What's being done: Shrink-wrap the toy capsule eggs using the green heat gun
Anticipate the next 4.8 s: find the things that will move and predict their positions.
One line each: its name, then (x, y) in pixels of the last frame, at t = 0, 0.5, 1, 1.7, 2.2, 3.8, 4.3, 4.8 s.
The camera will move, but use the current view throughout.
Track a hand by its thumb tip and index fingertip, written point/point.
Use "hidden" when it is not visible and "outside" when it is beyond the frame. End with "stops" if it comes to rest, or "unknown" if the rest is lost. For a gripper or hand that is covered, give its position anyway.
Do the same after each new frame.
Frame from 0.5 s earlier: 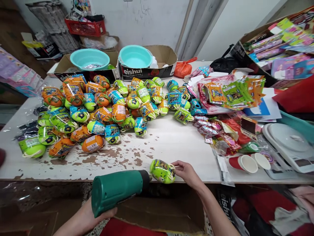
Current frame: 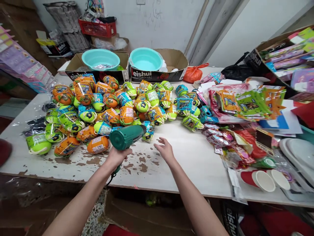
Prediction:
green heat gun: (127, 137) (123, 152) (119, 162) (131, 182) (131, 174) hidden hidden hidden
blue-wrapped green capsule egg: (148, 131) (152, 141) (158, 160) (167, 161) (166, 173) hidden hidden hidden
orange-wrapped green capsule egg: (158, 115) (158, 115) (158, 115) (158, 115) (158, 115) (156, 134) (158, 147) (164, 170)
left hand: (131, 150)/(129, 151) (126, 165)/(123, 166) (122, 178)/(118, 181) (133, 200)/(131, 199) (132, 192)/(129, 192) unknown
right hand: (156, 144)/(159, 138) (160, 147)/(159, 142) (170, 155)/(166, 152) (171, 167)/(172, 162) (175, 167)/(174, 164) (161, 140)/(161, 139) (162, 154)/(162, 151) (174, 161)/(170, 158)

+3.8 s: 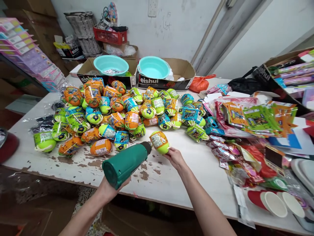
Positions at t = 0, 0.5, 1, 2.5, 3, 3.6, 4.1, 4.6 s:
green heat gun: hidden hidden hidden hidden (155, 207) (128, 189) (136, 208) (107, 209)
orange-wrapped green capsule egg: (159, 142) (161, 154) (165, 177) hidden hidden hidden hidden hidden
green-wrapped capsule egg: (197, 133) (197, 133) (197, 133) (182, 159) (181, 171) (176, 184) (170, 174) (157, 201)
right hand: (164, 149)/(164, 148) (165, 163)/(164, 160) (177, 172)/(174, 169) (192, 165)/(190, 161) (195, 174)/(189, 168) (187, 176)/(184, 172) (177, 181)/(176, 175) (169, 191)/(163, 189)

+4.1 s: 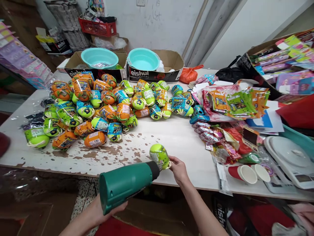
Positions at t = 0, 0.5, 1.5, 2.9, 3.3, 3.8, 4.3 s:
green heat gun: (128, 184) (102, 186) (84, 156) (100, 185) (93, 187) (79, 180) (58, 158)
green-wrapped capsule egg: (160, 157) (146, 180) hidden hidden hidden hidden hidden
blue-wrapped green capsule egg: (114, 131) (114, 131) (120, 140) (140, 161) (149, 170) (135, 175) (129, 199)
left hand: (126, 201)/(126, 200) (99, 203)/(98, 205) (86, 166)/(82, 167) (99, 206)/(101, 197) (93, 210)/(91, 211) (68, 203)/(69, 201) (55, 171)/(54, 173)
right hand: (166, 162)/(166, 157) (159, 170)/(154, 170) (128, 141)/(127, 136) (146, 162)/(147, 157) (151, 178)/(150, 171) (142, 177)/(144, 171) (138, 202)/(140, 197)

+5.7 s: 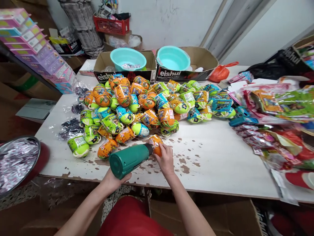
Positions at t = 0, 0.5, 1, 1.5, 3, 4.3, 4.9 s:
green heat gun: (130, 160) (130, 163) (129, 158) (133, 160) hidden (144, 124) (144, 131)
orange capsule egg: (156, 145) (155, 149) (156, 152) (168, 167) (199, 183) hidden hidden
right hand: (156, 152)/(158, 142) (164, 154)/(164, 146) (167, 153)/(163, 150) (182, 165)/(178, 162) (221, 197)/(218, 191) (171, 126)/(169, 121) (177, 128)/(180, 128)

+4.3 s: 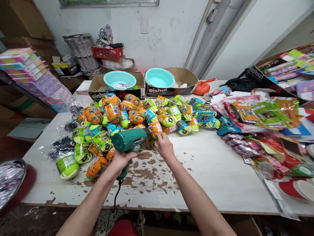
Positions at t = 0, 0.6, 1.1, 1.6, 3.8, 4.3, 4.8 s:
green heat gun: (130, 140) (130, 148) (135, 149) (129, 150) hidden hidden (114, 157)
orange capsule egg: (156, 130) (160, 134) (161, 138) hidden hidden hidden hidden
orange capsule egg: (140, 127) (140, 127) (140, 127) (140, 127) (144, 136) (147, 139) (153, 140)
left hand: (137, 153)/(134, 152) (136, 163)/(133, 165) (140, 165)/(137, 168) (136, 166)/(134, 166) unknown
right hand: (158, 140)/(156, 135) (165, 142)/(167, 141) (164, 144)/(166, 144) unknown

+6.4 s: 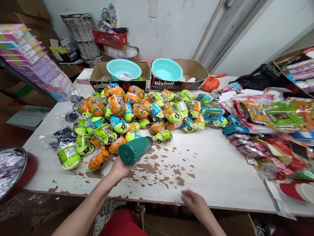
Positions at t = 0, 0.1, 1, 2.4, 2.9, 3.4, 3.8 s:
green heat gun: (134, 150) (146, 145) (140, 156) (140, 175) (137, 172) (134, 170) (132, 168)
green-wrapped capsule egg: (163, 137) (163, 137) (172, 152) (192, 206) hidden hidden hidden
blue-wrapped green capsule egg: (132, 136) (132, 136) (132, 136) (132, 136) (132, 136) (151, 142) (158, 154)
left hand: (135, 162)/(133, 161) (145, 159)/(143, 159) (142, 171)/(137, 174) (151, 202)/(145, 208) unknown
right hand: (183, 198)/(181, 195) (169, 166)/(170, 162) (180, 154)/(175, 148) (196, 197)/(189, 190) (170, 177)/(169, 167) (147, 144)/(157, 137) (163, 157)/(166, 151)

